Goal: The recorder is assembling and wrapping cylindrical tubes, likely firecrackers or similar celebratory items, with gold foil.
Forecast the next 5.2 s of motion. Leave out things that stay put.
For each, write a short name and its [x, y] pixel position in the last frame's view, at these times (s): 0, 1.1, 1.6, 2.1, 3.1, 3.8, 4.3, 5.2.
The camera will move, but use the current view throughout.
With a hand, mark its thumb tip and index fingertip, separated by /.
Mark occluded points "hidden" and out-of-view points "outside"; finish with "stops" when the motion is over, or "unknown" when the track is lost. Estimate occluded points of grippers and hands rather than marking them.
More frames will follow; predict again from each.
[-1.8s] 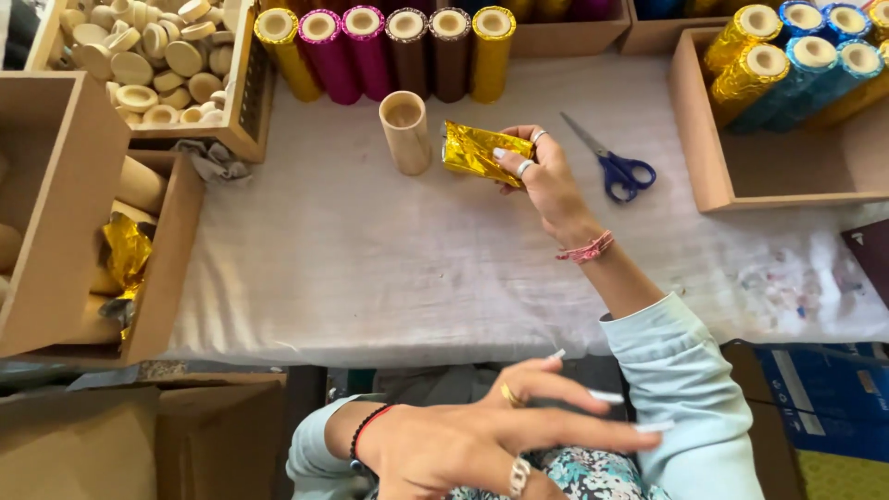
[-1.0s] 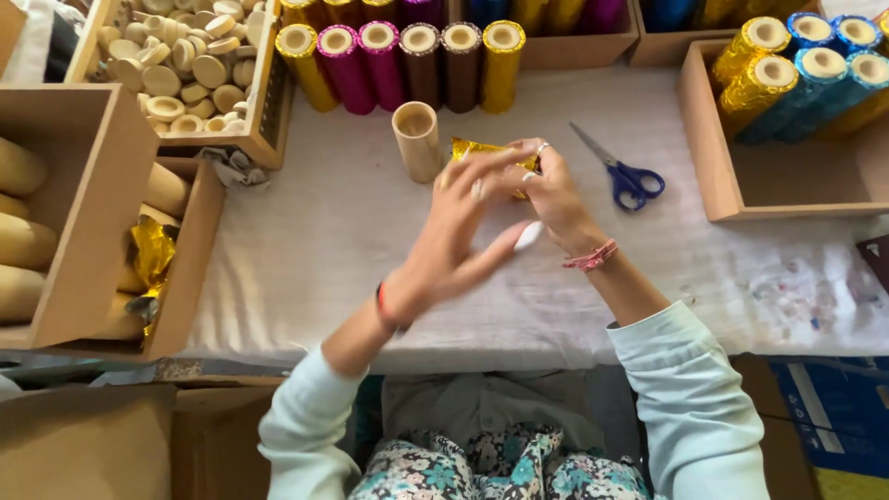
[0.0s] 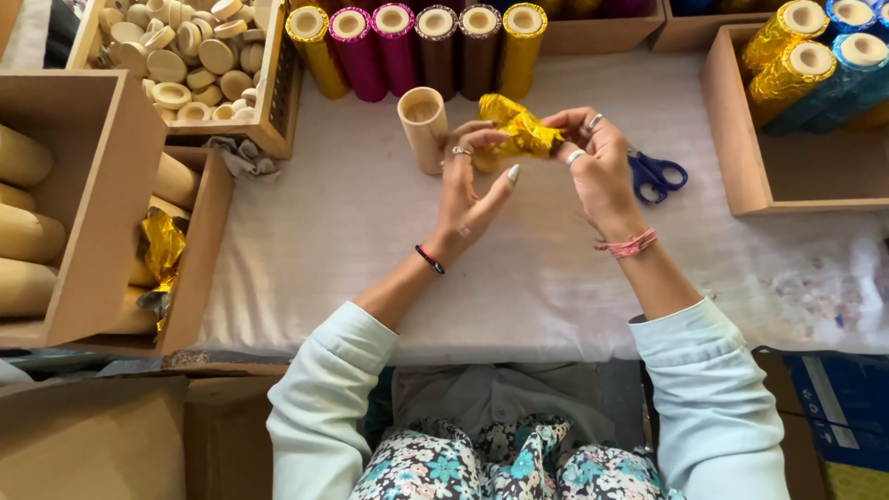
gold foil sheet: [520, 129] [542, 129] [535, 132] [558, 166] [548, 126] [523, 119] [508, 106] [506, 125]
left hand: [511, 170]/[498, 134] [489, 143]/[504, 141] [486, 144]/[495, 141] [489, 144]/[500, 143] [502, 159]/[530, 161] [513, 166]/[495, 156] [495, 155]/[487, 145] [484, 148]/[480, 135]
right hand: [556, 148]/[548, 125] [624, 84]/[626, 81] [582, 113]/[604, 87] [600, 105]/[608, 93] [552, 135]/[546, 121] [533, 139]/[577, 109] [527, 155]/[530, 144] [532, 176]/[537, 167]

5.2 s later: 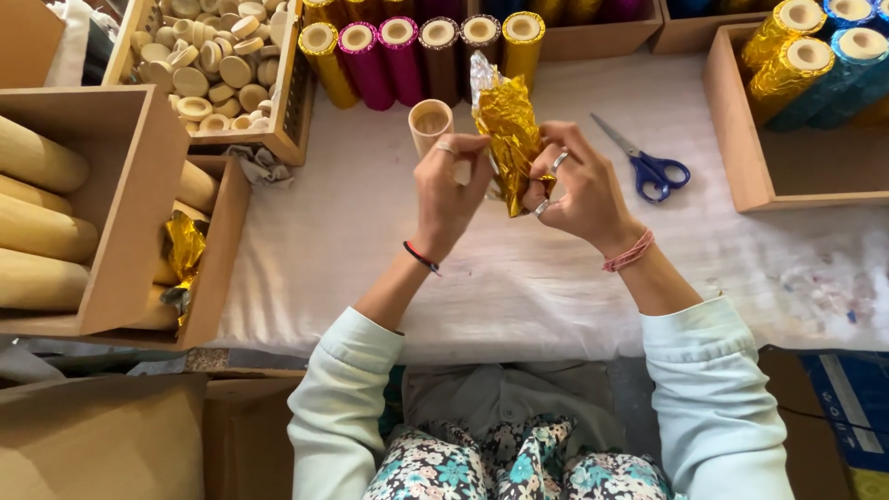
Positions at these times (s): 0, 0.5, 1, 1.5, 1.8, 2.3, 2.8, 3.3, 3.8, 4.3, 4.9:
gold foil sheet: [508, 132] [531, 127] [530, 205] [523, 187] [539, 188] [564, 204] [545, 211] [563, 228] [545, 192] [538, 220] [517, 162]
wooden tube: [431, 129] [431, 129] [431, 129] [431, 129] [431, 129] [431, 129] [431, 129] [431, 129] [431, 129] [424, 138] [518, 207]
left hand: [488, 155]/[484, 142] [495, 173]/[475, 134] [489, 174]/[491, 157] [473, 142]/[474, 143] [495, 160]/[477, 134] [565, 299]/[590, 233] [559, 266]/[539, 174] [558, 275]/[550, 188] [547, 245]/[527, 159] [537, 254]/[520, 165] [488, 219]/[484, 140]
right hand: [536, 180]/[540, 171] [543, 160]/[581, 100] [542, 170]/[547, 148] [561, 146]/[559, 140] [561, 128]/[565, 126] [567, 132]/[590, 147] [564, 138]/[583, 136] [622, 95]/[630, 100] [583, 105]/[595, 94] [443, 157]/[437, 99] [550, 236]/[547, 188]

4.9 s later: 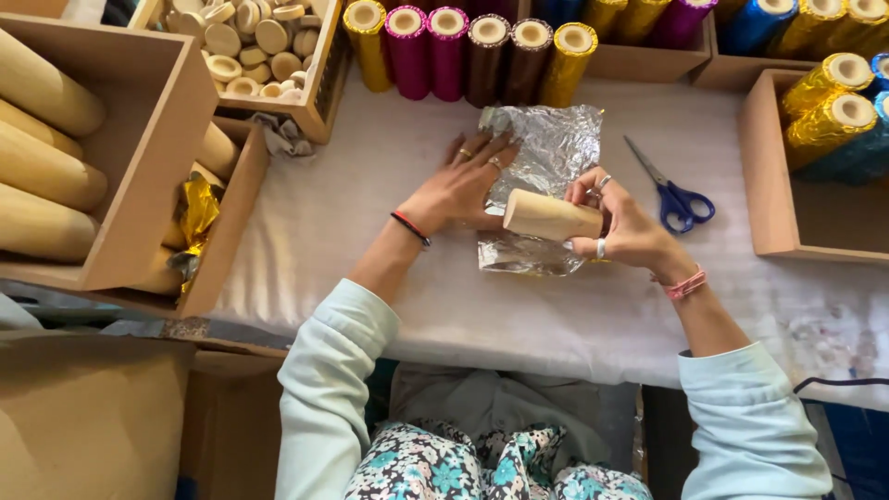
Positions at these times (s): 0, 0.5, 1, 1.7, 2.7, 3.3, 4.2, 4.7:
gold foil sheet: [545, 169] [565, 173] [562, 176] [559, 191] [558, 196] [554, 176] [559, 186] [565, 205]
wooden tube: [551, 217] [544, 236] [540, 243] [534, 224] [545, 222] [526, 223] [537, 224] [550, 226]
left hand: [505, 223]/[514, 143] [503, 282]/[518, 194] [507, 272]/[526, 227] [511, 246]/[516, 210] [505, 213]/[514, 201] [503, 213]/[509, 204] [504, 245]/[514, 206] [500, 244]/[517, 201]
right hand: [569, 250]/[573, 201] [564, 258]/[558, 217] [560, 270]/[561, 228] [559, 259]/[554, 215] [625, 229]/[599, 207] [532, 254]/[540, 212] [526, 249]/[525, 202] [579, 197]/[670, 138]

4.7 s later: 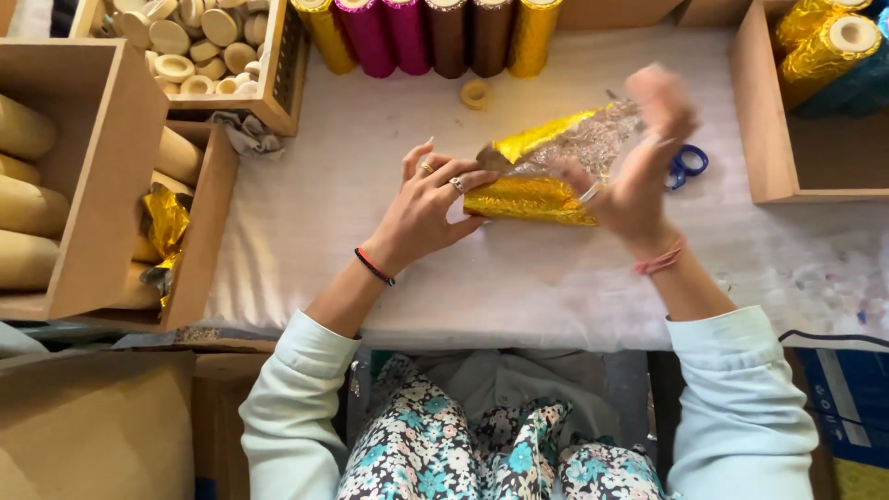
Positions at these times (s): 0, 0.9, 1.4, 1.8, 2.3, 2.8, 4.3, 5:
gold foil sheet: [545, 174] [512, 184] [524, 181] [505, 199] [511, 197] [513, 212] [525, 161] [525, 171]
wooden tube: [525, 199] [511, 208] [520, 207] [509, 201] [513, 199] [508, 212] [524, 161] [523, 169]
left hand: [481, 221]/[494, 174] [485, 224]/[498, 179] [490, 224]/[492, 182] [485, 216]/[476, 190] [487, 218]/[478, 174] [489, 205]/[468, 158] [485, 169]/[488, 148] [483, 161]/[487, 143]
right hand: [556, 163]/[648, 90] [534, 114]/[551, 37] [553, 125]/[523, 112] [545, 206]/[527, 188] [538, 191]/[532, 181] [517, 230]/[510, 207] [517, 188]/[515, 163] [522, 187]/[514, 143]

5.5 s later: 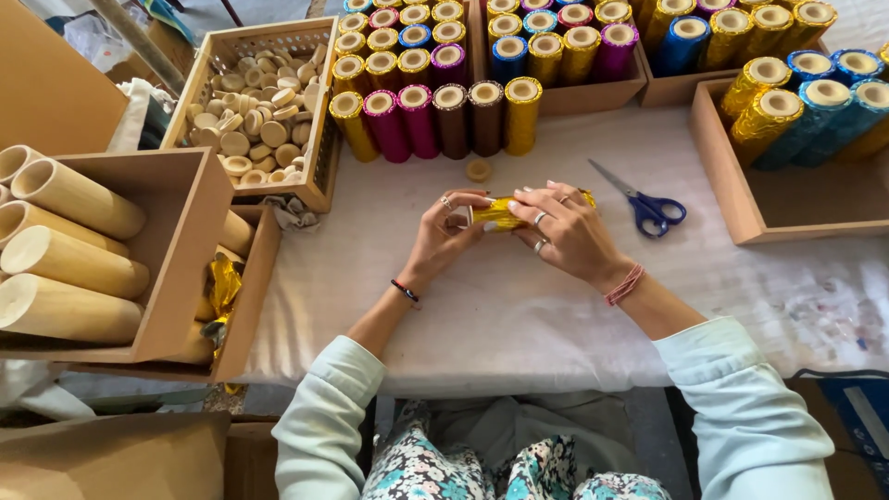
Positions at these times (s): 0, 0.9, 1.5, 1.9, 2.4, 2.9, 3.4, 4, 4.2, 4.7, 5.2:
gold foil sheet: [508, 214] [504, 206] [493, 203] [491, 205] [506, 210] [506, 210] [511, 201] [508, 208] [509, 208] [499, 208] [494, 200]
blue-handled scissors: [640, 201] [640, 201] [640, 201] [640, 201] [640, 201] [649, 202] [648, 205] [646, 201] [646, 199] [630, 191] [603, 217]
left hand: [487, 231]/[487, 204] [491, 241]/[502, 221] [491, 239]/[502, 217] [507, 251]/[488, 206] [507, 232]/[492, 164] [482, 158]/[501, 140] [512, 257]/[502, 174] [508, 257]/[505, 206] [510, 258]/[504, 210] [511, 224]/[515, 152] [495, 200]/[506, 162]
right hand: [519, 235]/[512, 205] [516, 231]/[525, 202] [520, 224]/[534, 201] [502, 249]/[507, 209] [543, 224]/[559, 190] [644, 231]/[677, 206] [641, 234]/[677, 211] [640, 233]/[673, 210] [654, 223]/[672, 210] [637, 222]/[646, 206] [629, 269]/[634, 201]

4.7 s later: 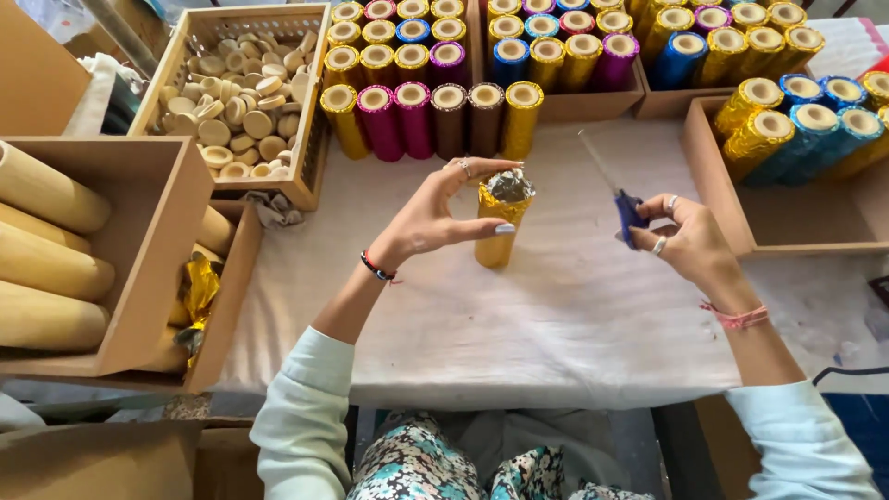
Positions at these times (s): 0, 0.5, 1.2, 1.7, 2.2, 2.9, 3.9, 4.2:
blue-handled scissors: [621, 203] [589, 222] [557, 198] [560, 204] [563, 202] [534, 201] [539, 201] [592, 161]
left hand: [508, 233]/[514, 159] [493, 208]/[506, 169] [496, 201]/[510, 182] [493, 196]/[506, 178] [482, 191]/[489, 177] [483, 191]/[492, 176] [485, 190]/[493, 175] [451, 143]/[454, 125]
right hand: [626, 234]/[635, 218] [619, 281]/[625, 213] [596, 250]/[605, 192] [603, 233]/[613, 206] [597, 240]/[614, 209] [569, 251]/[582, 193] [576, 237]/[600, 207] [613, 207]/[624, 186]

